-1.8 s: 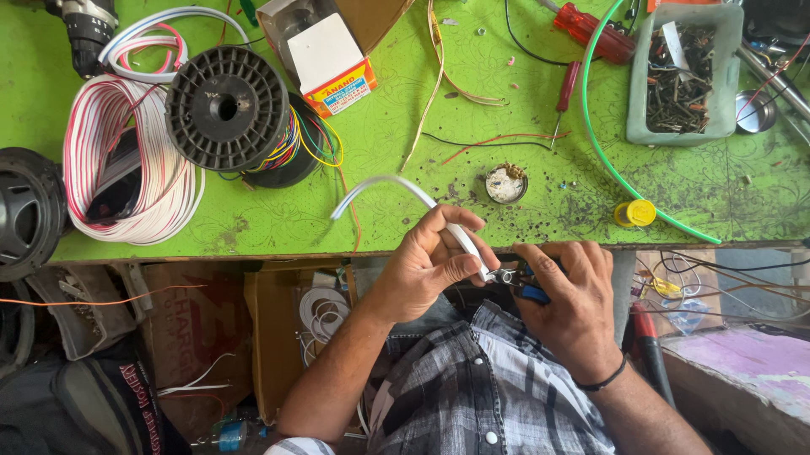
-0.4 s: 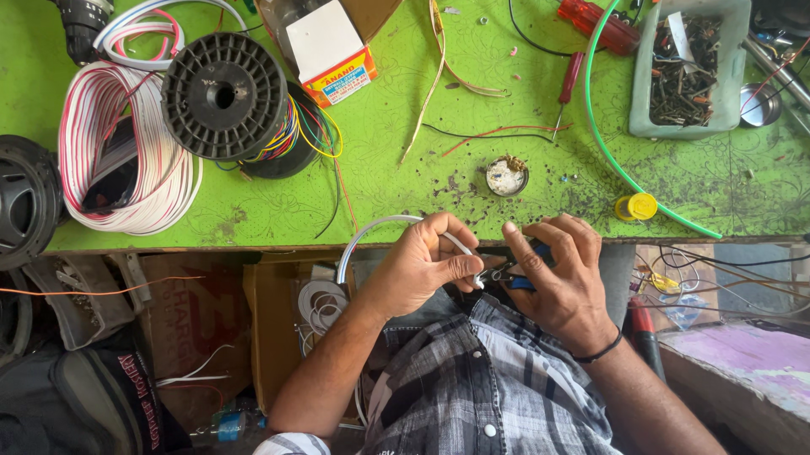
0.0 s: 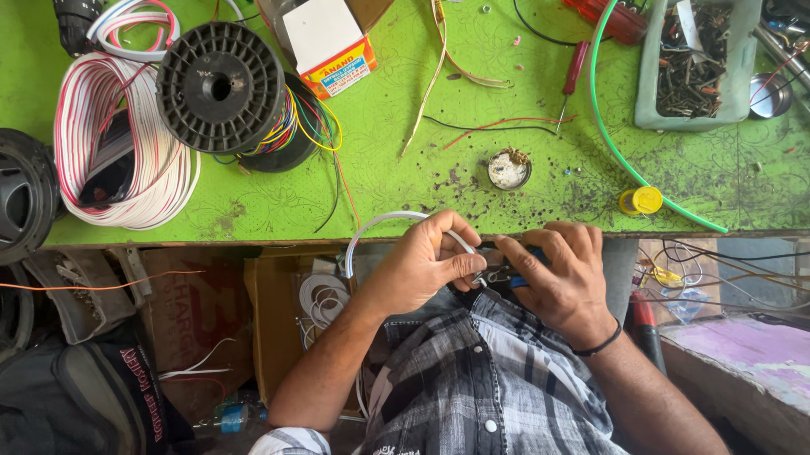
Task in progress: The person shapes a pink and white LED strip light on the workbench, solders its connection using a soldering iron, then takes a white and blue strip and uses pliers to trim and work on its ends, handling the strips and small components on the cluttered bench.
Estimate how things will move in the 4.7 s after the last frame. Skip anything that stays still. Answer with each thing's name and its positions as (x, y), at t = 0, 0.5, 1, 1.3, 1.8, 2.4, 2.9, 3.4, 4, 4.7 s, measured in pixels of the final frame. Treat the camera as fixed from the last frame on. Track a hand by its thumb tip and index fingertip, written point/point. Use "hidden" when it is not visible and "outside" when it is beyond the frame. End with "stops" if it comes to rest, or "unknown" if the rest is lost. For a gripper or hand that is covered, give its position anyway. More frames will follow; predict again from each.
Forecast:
white and blue LED strip: (415, 215) (380, 213) (420, 245) (422, 248) (421, 251) (422, 251) (409, 245) (387, 269) (384, 271) (372, 266)
blue-handled cutting pliers: (510, 274) (516, 273) (510, 274) (509, 274) (505, 268) (503, 276) (498, 279) (494, 279) (494, 278) (485, 282)
left hand: (481, 257)/(474, 245) (451, 244)/(444, 230) (462, 260)/(450, 249) (462, 262)/(450, 253) (463, 262)/(446, 254) (461, 260)/(447, 255) (466, 268)/(448, 267) (466, 268)/(451, 270) (466, 266)/(450, 268) (457, 266)/(442, 259)
right hand: (515, 284)/(502, 241) (501, 282)/(523, 228) (495, 283)/(518, 226) (496, 284)/(512, 229) (486, 276)/(510, 222) (483, 280)/(499, 231) (473, 284)/(492, 234) (466, 286)/(481, 237) (464, 282)/(470, 246) (472, 298)/(459, 272)

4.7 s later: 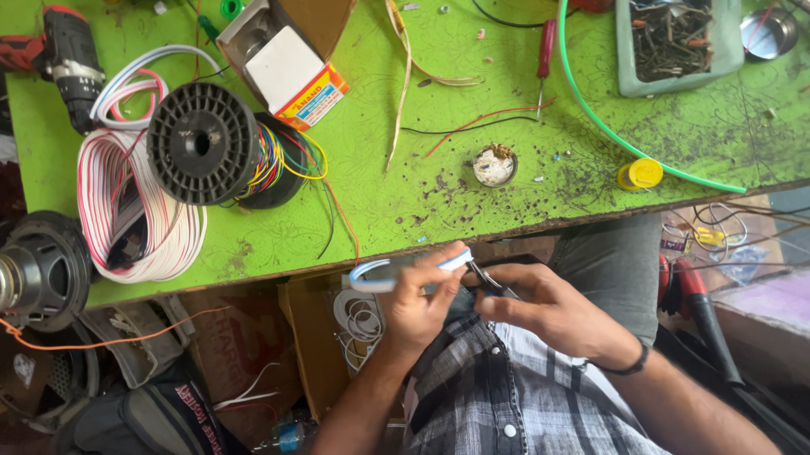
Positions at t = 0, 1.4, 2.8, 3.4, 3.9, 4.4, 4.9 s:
white and blue LED strip: (377, 286) (424, 264) stops
blue-handled cutting pliers: (494, 284) (516, 270) (513, 269) (511, 274) (508, 270) (507, 276) (521, 284)
left hand: (462, 272)/(445, 268) (461, 284)/(450, 261) stops
right hand: (482, 303)/(467, 278) (508, 297)/(486, 249) (511, 294)/(483, 257) (504, 299)/(477, 261) (501, 294)/(476, 258) (507, 293)/(500, 243) (506, 294)/(496, 246)

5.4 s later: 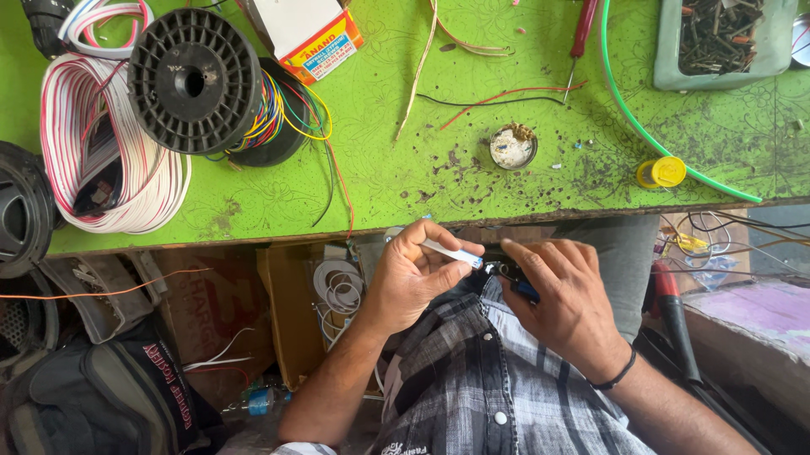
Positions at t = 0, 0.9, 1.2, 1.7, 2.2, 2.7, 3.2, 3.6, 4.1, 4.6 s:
blue-handled cutting pliers: (515, 278) (503, 271) (503, 271) (503, 269) (536, 244) (520, 279) (508, 278) stops
right hand: (501, 284)/(502, 237) (501, 289)/(497, 240) (499, 286)/(493, 240) (501, 288)/(501, 237) (531, 265)/(536, 221) (508, 286)/(513, 240) (503, 294)/(502, 241) stops

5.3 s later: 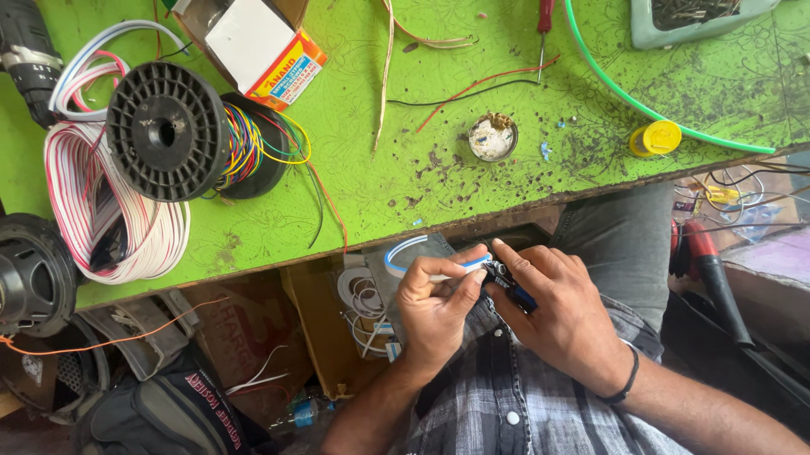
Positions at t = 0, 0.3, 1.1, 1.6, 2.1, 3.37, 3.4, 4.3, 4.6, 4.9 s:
white and blue LED strip: (399, 272) (398, 279) (394, 292) (435, 273) stops
blue-handled cutting pliers: (510, 284) (509, 284) (506, 286) (511, 272) (510, 267) (509, 270) (509, 270) (522, 265) stops
right hand: (491, 294)/(496, 240) (492, 291)/(491, 245) (486, 295)/(483, 270) (517, 279)/(499, 236) (523, 272)/(502, 233) (524, 278)/(501, 235) stops

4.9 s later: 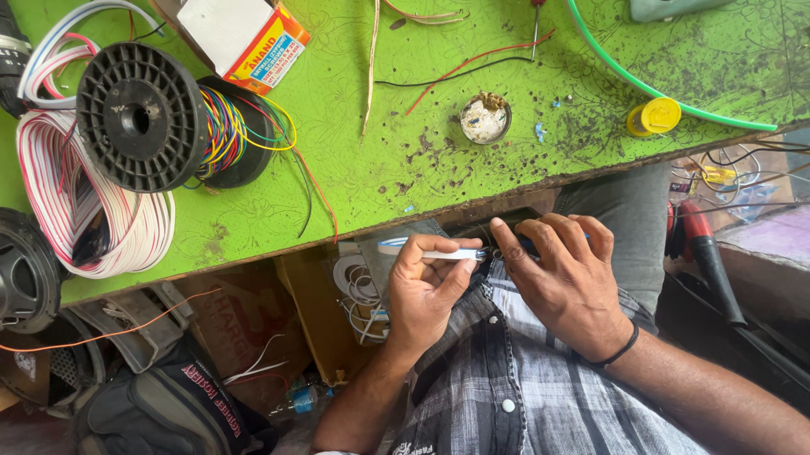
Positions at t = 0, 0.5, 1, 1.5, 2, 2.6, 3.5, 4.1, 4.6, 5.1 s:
white and blue LED strip: (427, 254) (426, 256) (394, 257) (364, 67) (360, 43) (353, 46) (336, 89) (337, 215) (344, 201) (343, 213)
blue-handled cutting pliers: (516, 248) (516, 248) (509, 273) outside outside outside outside (534, 253) (509, 240) (505, 245)
small round tin of white flux: (485, 119) (485, 119) (485, 119) (485, 119) (501, 116) (525, 90) (509, 95) stops
left hand: (467, 263)/(454, 247) (467, 264)/(454, 250) (470, 275)/(458, 260) (445, 146)/(459, 107) (455, 108)/(461, 63) (455, 108)/(456, 58) (450, 141)/(457, 104) (433, 258)/(431, 218) (435, 241)/(434, 208) (431, 250)/(429, 223)
right hand: (512, 264)/(493, 221) (513, 264)/(491, 222) (517, 269)/(502, 227) outside (498, 143)/(514, 80) (516, 114)/(532, 62) outside (527, 264)/(531, 195) (507, 259)/(494, 189) (501, 271)/(492, 197)

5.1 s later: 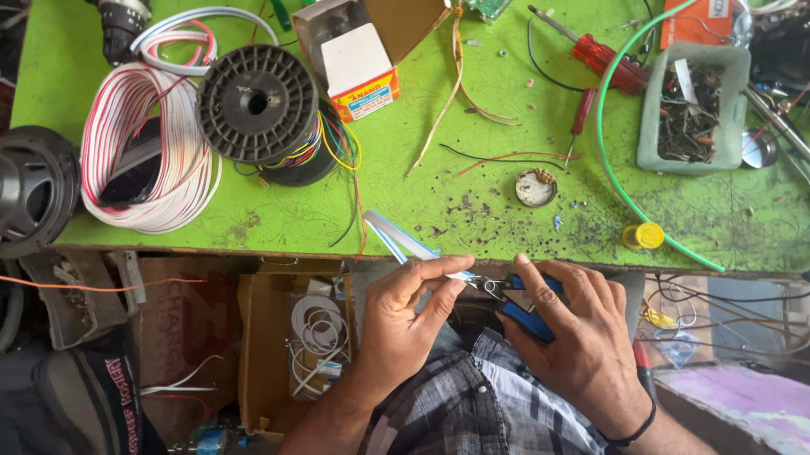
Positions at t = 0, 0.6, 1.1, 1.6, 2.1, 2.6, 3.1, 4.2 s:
white and blue LED strip: (395, 233) (393, 240) (393, 239) (393, 240) (392, 233) (394, 227) (387, 235) (381, 243)
blue-handled cutting pliers: (519, 301) (518, 308) (515, 310) (510, 311) stops
left hand: (460, 285)/(465, 262) (459, 293)/(462, 274) (458, 296)/(463, 275) (459, 295)/(462, 275) (457, 296)/(459, 276) (451, 291)/(451, 273) (452, 294)/(454, 273) (451, 296)/(450, 280)
right hand: (506, 325)/(521, 257) (511, 335)/(514, 267) (505, 338)/(512, 269) (499, 333)/(514, 268) (501, 335)/(510, 269) (497, 330)/(501, 272) (503, 335)/(514, 273) (492, 334)/(516, 271)

